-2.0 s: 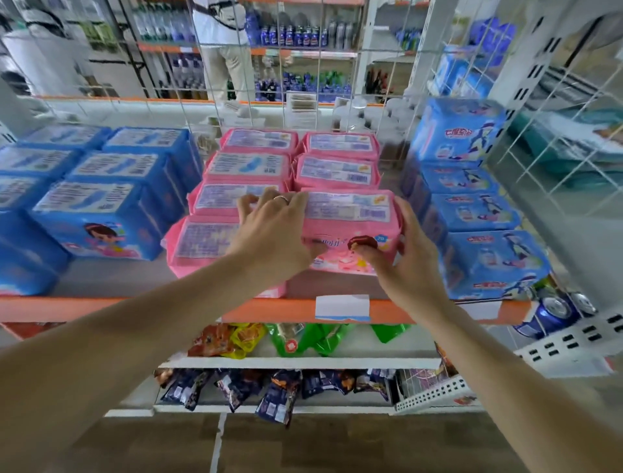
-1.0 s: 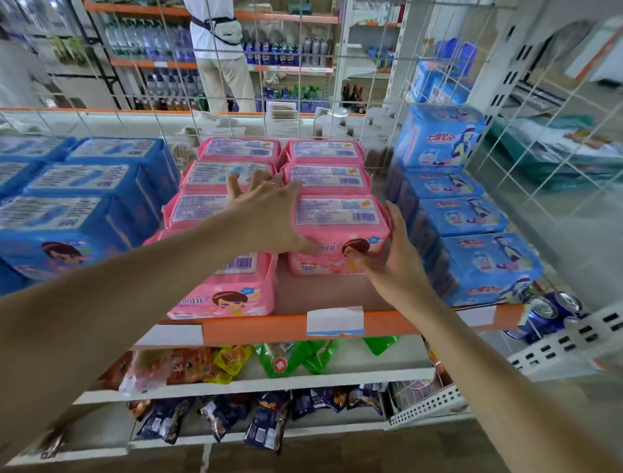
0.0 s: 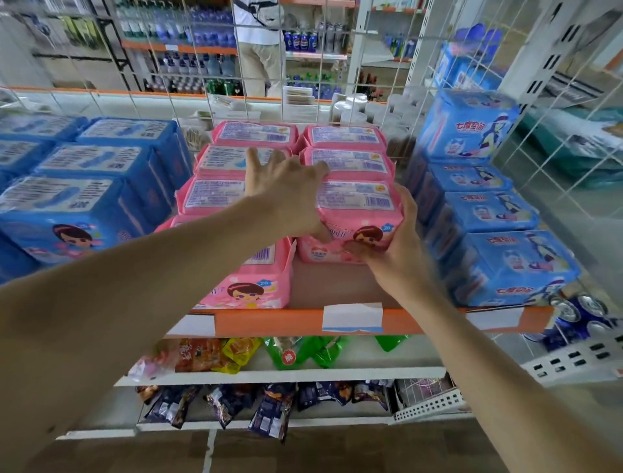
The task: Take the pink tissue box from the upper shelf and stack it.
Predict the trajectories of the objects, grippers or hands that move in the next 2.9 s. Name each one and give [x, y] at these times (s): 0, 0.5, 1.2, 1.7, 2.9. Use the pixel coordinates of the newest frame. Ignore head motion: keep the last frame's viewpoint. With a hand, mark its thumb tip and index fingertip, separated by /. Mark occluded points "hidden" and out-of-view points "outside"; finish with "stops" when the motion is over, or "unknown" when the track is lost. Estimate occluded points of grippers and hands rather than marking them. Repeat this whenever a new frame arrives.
left hand: [339, 243]/[325, 171] [190, 244]/[160, 176] [159, 212]/[180, 214] [176, 229]/[194, 213] [239, 323]/[216, 223]
right hand: [339, 245]/[384, 185] [279, 290]/[361, 188] [430, 181]/[436, 165] [407, 190]/[372, 195] [264, 309]/[312, 177]

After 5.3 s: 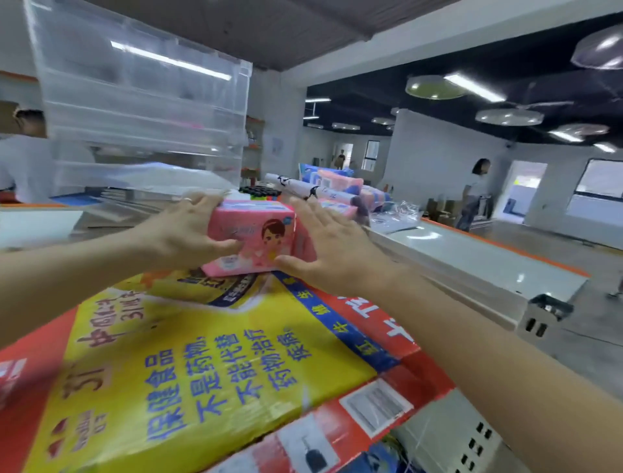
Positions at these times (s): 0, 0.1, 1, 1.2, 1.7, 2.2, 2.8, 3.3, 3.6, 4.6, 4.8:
pink tissue pack: [249, 237] [253, 236] [247, 291] [201, 440] hidden hidden hidden hidden hidden hidden hidden
right hand: [273, 257]/[289, 195] [275, 252]/[292, 195] [286, 308]/[315, 191] [286, 421]/[335, 216] unknown

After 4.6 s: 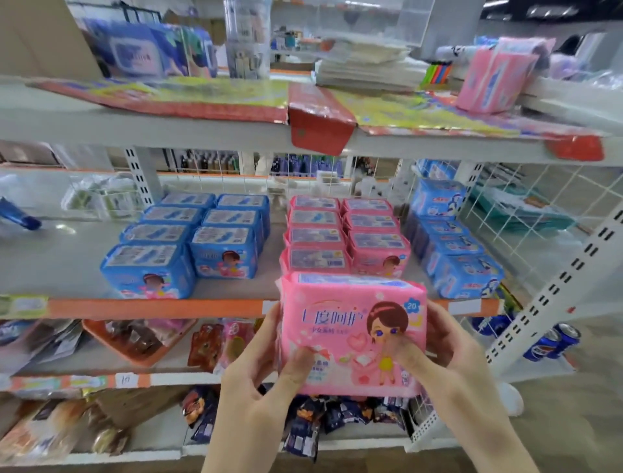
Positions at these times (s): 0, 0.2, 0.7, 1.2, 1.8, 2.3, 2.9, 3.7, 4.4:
pink tissue pack: [352, 335] [361, 330] [436, 314] [462, 294] [445, 284] [407, 273] [402, 281] [419, 263] [413, 261]
left hand: [327, 363]/[290, 304] [331, 350]/[303, 299] [414, 320]/[380, 287] [447, 305]/[397, 272] [428, 289]/[416, 274] [390, 267]/[361, 258] [380, 272]/[365, 262] [406, 254]/[395, 249] [394, 258]/[389, 268]
right hand: [389, 351]/[392, 297] [406, 365]/[399, 295] [474, 329]/[462, 283] [492, 296]/[481, 273] [475, 283]/[463, 267] [432, 269]/[423, 263] [427, 278]/[420, 278] [436, 261]/[433, 258] [429, 248]/[421, 254]

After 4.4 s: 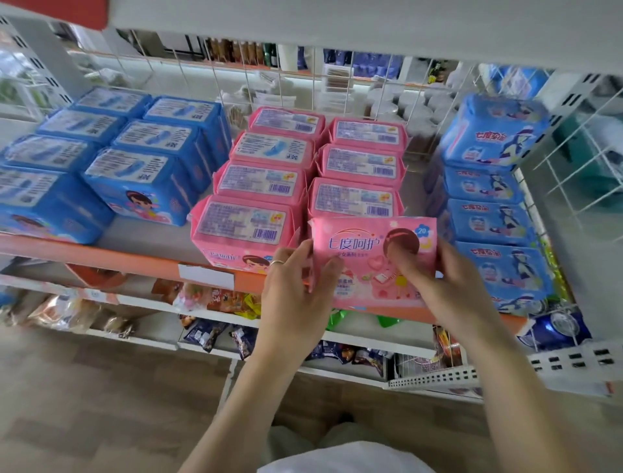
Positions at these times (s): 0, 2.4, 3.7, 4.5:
pink tissue pack: [374, 262] [363, 246] [368, 266] [356, 241]
left hand: [340, 255]/[338, 262] [324, 274]/[304, 242] [352, 310]/[314, 249] [338, 268]/[316, 228]
right hand: [403, 251]/[396, 250] [365, 287]/[385, 250] [382, 307]/[401, 254] [366, 275]/[382, 240]

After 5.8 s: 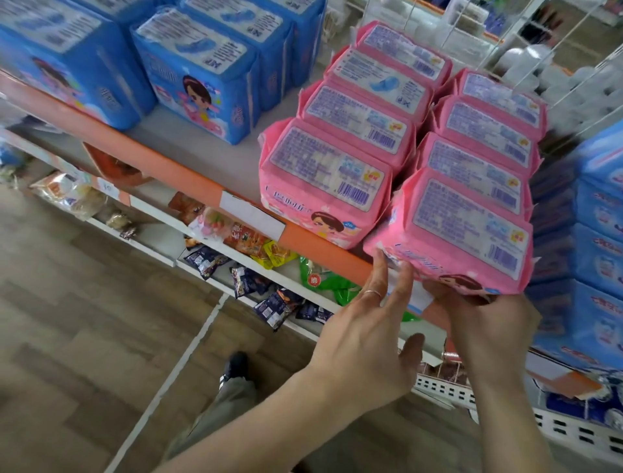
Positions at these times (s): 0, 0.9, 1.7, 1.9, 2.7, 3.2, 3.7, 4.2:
pink tissue pack: [458, 237] [452, 250] [450, 246] [450, 246] [430, 238] stops
left hand: [417, 336]/[409, 256] [395, 335]/[394, 265] [350, 182]/[336, 143] [316, 115]/[297, 75] [307, 149]/[324, 126] [321, 104]/[327, 85] [336, 101]/[345, 95] [332, 98]/[337, 87]
right hand: [430, 274]/[453, 259] [443, 293]/[514, 248] [583, 241]/[545, 228] [579, 214]/[541, 199] [489, 205]/[514, 181] [551, 170]/[534, 176] [503, 180]/[497, 166] [538, 186]/[495, 183]

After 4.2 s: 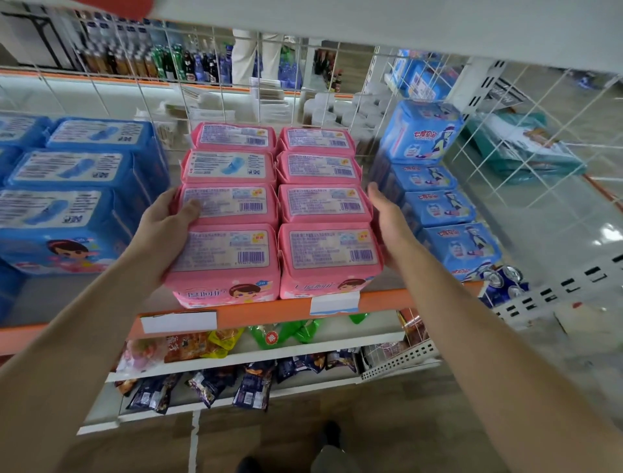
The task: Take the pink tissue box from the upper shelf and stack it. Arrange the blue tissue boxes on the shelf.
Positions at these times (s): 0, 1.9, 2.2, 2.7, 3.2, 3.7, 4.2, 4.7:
left hand: [197, 196]/[197, 185] outside outside outside outside outside outside outside
right hand: [367, 185]/[344, 195] [120, 359]/[139, 278] outside outside [61, 170]/[78, 170] [118, 144]/[113, 161] [108, 145]/[143, 162] [119, 193]/[117, 190]

